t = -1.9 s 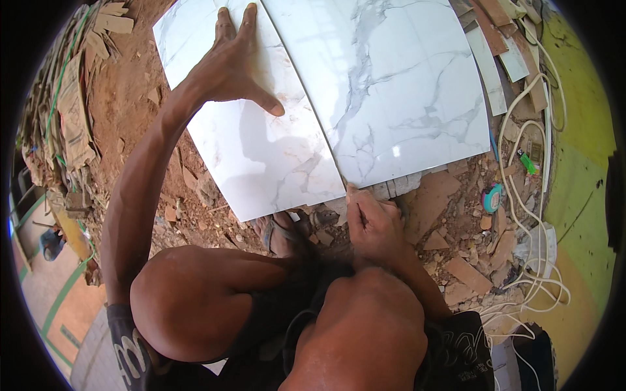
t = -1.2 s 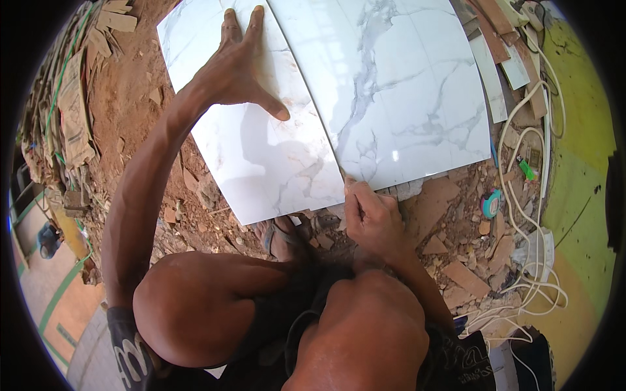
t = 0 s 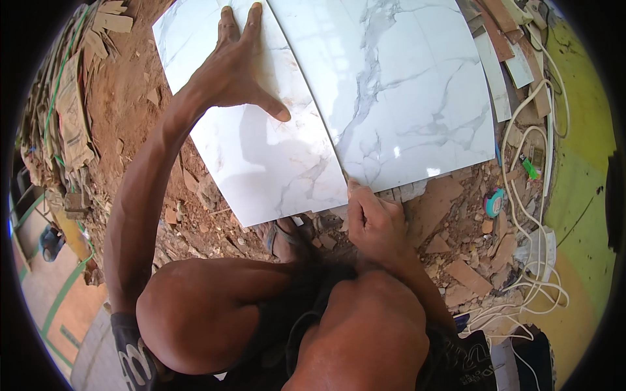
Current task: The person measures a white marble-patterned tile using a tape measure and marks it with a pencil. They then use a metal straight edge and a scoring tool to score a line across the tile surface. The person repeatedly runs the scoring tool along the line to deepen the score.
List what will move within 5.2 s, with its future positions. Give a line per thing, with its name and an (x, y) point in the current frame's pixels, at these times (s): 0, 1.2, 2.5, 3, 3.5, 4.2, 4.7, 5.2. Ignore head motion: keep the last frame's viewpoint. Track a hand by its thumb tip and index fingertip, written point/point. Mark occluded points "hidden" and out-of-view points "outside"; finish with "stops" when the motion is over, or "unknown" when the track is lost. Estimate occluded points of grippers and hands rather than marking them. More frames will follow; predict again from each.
narrow white marble tile strip (straight edge): (284, 93) (282, 81) (237, 41) stops
metal nail (scoring tool): (350, 181) (401, 90) (436, 111) (424, 120) (474, 79) (479, 82) hidden hidden
left hand: (277, 105)/(264, 0) (281, 110)/(254, 4) (447, 88)/(431, 84) (443, 99)/(426, 105) (485, 84)/(478, 63) (495, 86)/(485, 70) (542, 161)/(545, 152) (557, 150)/(560, 124)
right hand: (354, 194)/(351, 187) (400, 112)/(387, 100) (454, 140)/(427, 132) (492, 171)/(495, 166) (479, 167)/(491, 166) (487, 167)/(490, 159) (504, 147)/(499, 111) (527, 112)/(513, 89)

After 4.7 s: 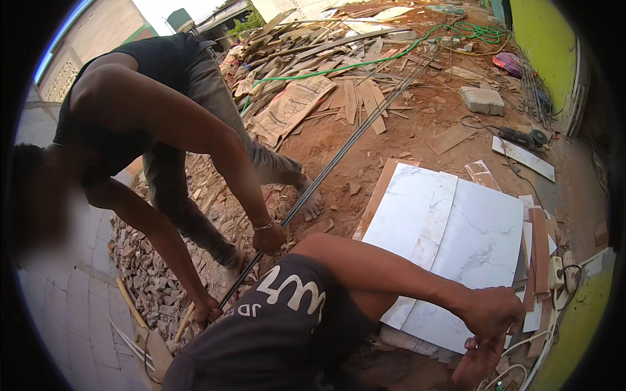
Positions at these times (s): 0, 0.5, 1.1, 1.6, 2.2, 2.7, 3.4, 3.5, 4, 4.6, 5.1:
metal nail (scoring tool): hidden hidden hidden hidden (402, 214) (390, 207) (361, 199) (367, 202) (368, 201) (373, 210) (372, 211)
left hand: (502, 333)/(507, 332) (517, 341)/(526, 330) (510, 335)/(517, 323) (498, 310)/(501, 302) (492, 289)/(494, 282) (488, 274)/(490, 267) (476, 294)/(478, 291) (476, 294)/(478, 291) (468, 298)/(476, 291) (454, 304)/(466, 296) (448, 304)/(466, 293)
right hand: (490, 338)/(497, 323) (513, 329)/(514, 319) (530, 323)/(530, 318) unknown

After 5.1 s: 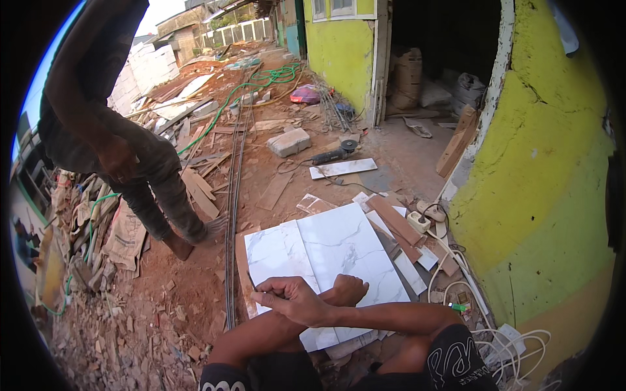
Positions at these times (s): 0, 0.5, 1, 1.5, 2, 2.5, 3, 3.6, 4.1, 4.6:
narrow white marble tile strip (straight edge): (300, 268) (300, 268) (300, 268) (300, 268) (306, 282) (305, 285) (309, 280) (304, 276) (306, 276) (310, 276)
metal nail (scoring tool): (254, 287) (501, 193) hidden hidden hidden hidden hidden hidden hidden hidden
left hand: (353, 304)/(358, 288) (357, 304)/(366, 287) (353, 295)/(345, 290) (295, 248)/(285, 237) (286, 235)/(273, 223) (289, 223)/(281, 215) (292, 223)/(285, 215) (290, 226)/(283, 221) (291, 227)/(284, 222) (316, 270)/(298, 239)
right hand: (256, 296)/(251, 297) (480, 194)/(469, 186) (428, 331)/(429, 334) (377, 365)/(381, 362) (381, 352)/(380, 350) (341, 351)/(344, 345) (344, 352)/(342, 343) (345, 355)/(342, 351) stops

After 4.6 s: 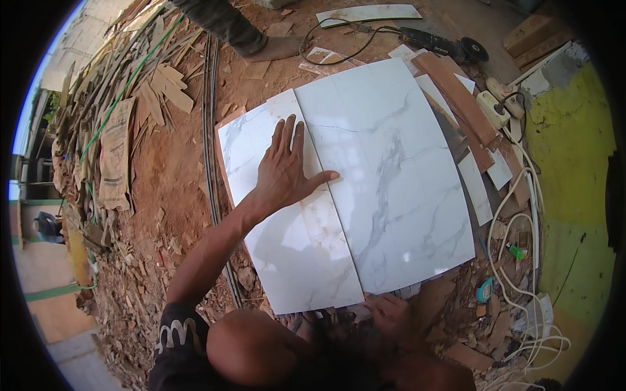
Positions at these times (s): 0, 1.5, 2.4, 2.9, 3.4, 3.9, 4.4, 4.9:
narrow white marble tile strip (straight edge): (315, 197) (322, 227) (327, 226) (328, 232) (328, 229) (327, 227) (326, 225) (323, 223)
metal nail (scoring tool): hidden (368, 301) (366, 302) (365, 301) (366, 301) (364, 299) (362, 291) (358, 281)
left hand: (328, 175)/(294, 123) (327, 242)/(304, 158) (325, 242)/(306, 157) (322, 238)/(295, 157) unknown
right hand: (366, 306)/(367, 299) (373, 309)/(373, 306) (370, 309)/(371, 309) (370, 307)/(371, 307) (369, 306)/(369, 307) (367, 301)/(368, 303) (365, 295)/(366, 297) (364, 289)/(363, 290)

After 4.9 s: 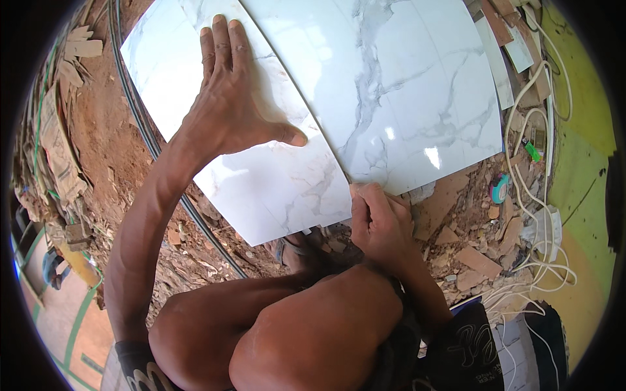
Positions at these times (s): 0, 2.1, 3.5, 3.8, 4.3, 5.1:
narrow white marble tile strip (straight edge): (280, 106) (281, 105) (267, 70) (267, 70) (268, 71) (256, 68)
metal nail (scoring tool): (351, 184) (334, 152) (316, 107) (314, 108) (311, 96) hidden
right hand: (361, 194)/(359, 197) (344, 166)/(342, 164) (320, 114)/(323, 121) (319, 111)/(320, 116) (312, 105)/(316, 110) (278, 39)/(286, 49)

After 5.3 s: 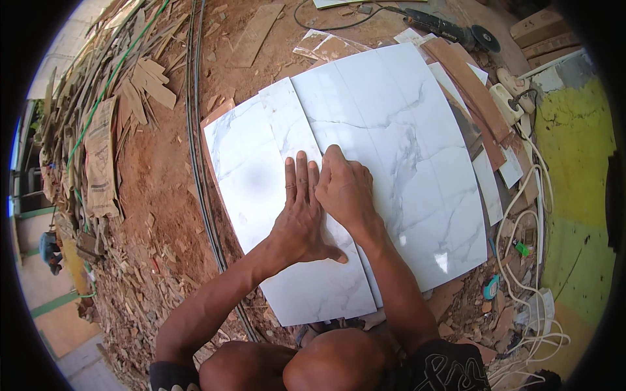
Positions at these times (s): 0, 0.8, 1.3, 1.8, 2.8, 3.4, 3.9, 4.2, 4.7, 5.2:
left hand: (344, 262)/(327, 166) (344, 261)/(310, 165) unknown
right hand: (325, 164)/(331, 169) (299, 97)/(303, 98) (298, 91)/(302, 90) (297, 86)/(300, 82) (299, 101)/(304, 98) (310, 150)/(317, 139) (307, 126)/(311, 127) (302, 97)/(305, 95) (332, 189)/(336, 192) (324, 173)/(332, 176)

